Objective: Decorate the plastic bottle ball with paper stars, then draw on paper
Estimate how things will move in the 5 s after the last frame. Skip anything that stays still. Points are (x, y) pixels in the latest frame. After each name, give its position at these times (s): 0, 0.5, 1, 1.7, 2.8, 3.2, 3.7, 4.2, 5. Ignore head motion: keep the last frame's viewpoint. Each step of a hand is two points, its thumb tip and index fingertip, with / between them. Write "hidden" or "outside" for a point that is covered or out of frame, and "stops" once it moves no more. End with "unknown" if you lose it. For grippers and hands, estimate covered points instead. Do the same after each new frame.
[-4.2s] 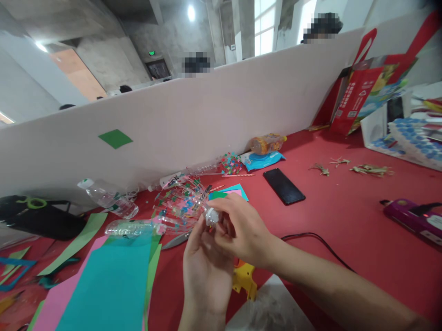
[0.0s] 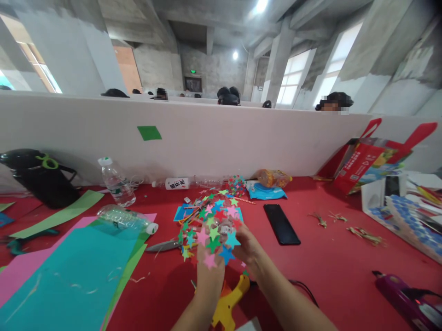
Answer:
plastic bottle ball with paper stars: (213, 232) (196, 218) (197, 218) (195, 218) (193, 219) (194, 212) (198, 211) stops
left hand: (205, 232)/(207, 222) (222, 225)/(219, 222) (222, 226)/(220, 223) (220, 226)/(217, 223) (217, 227)/(214, 223) (215, 227)/(219, 225) (215, 229)/(219, 227) (217, 230)/(222, 230) (216, 234)/(219, 231)
right hand: (228, 232)/(226, 221) (222, 229)/(227, 220) (222, 229)/(227, 220) (221, 231)/(226, 222) (219, 231)/(226, 223) (226, 238)/(227, 231) (225, 241)/(224, 232) (228, 244)/(224, 227) (229, 243)/(225, 229)

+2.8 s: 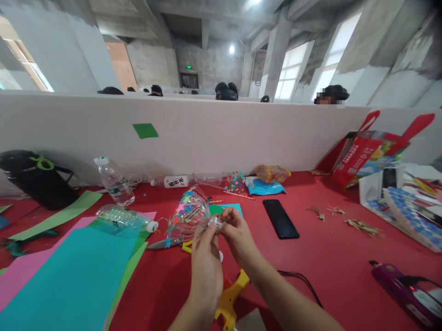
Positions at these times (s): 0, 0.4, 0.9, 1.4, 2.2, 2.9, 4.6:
plastic bottle ball with paper stars: (191, 216) (192, 209) (196, 208) (195, 206) (195, 205) (195, 205) (201, 263)
left hand: (215, 223)/(213, 219) (214, 223)/(217, 221) (213, 225)/(218, 223) (215, 226)/(220, 226) (215, 230)/(218, 226) (216, 230)/(218, 226) (189, 278)/(176, 257)
right hand: (218, 227)/(225, 219) (225, 233)/(226, 226) (224, 236)/(223, 228) (227, 239)/(222, 223) (228, 239)/(224, 225) (227, 239)/(225, 226) (253, 217)/(241, 217)

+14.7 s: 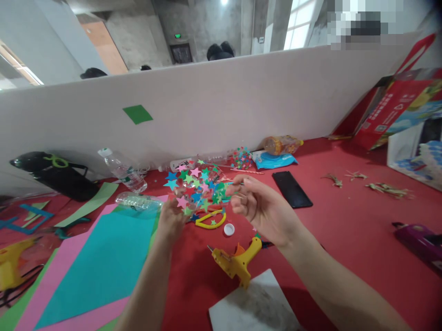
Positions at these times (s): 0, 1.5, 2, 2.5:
left hand: (181, 192)/(182, 188) (184, 196)/(187, 191) (187, 197)/(191, 196) unknown
right hand: (242, 186)/(239, 182) (246, 195)/(249, 201) (243, 206)/(243, 211) (245, 216)/(241, 218)

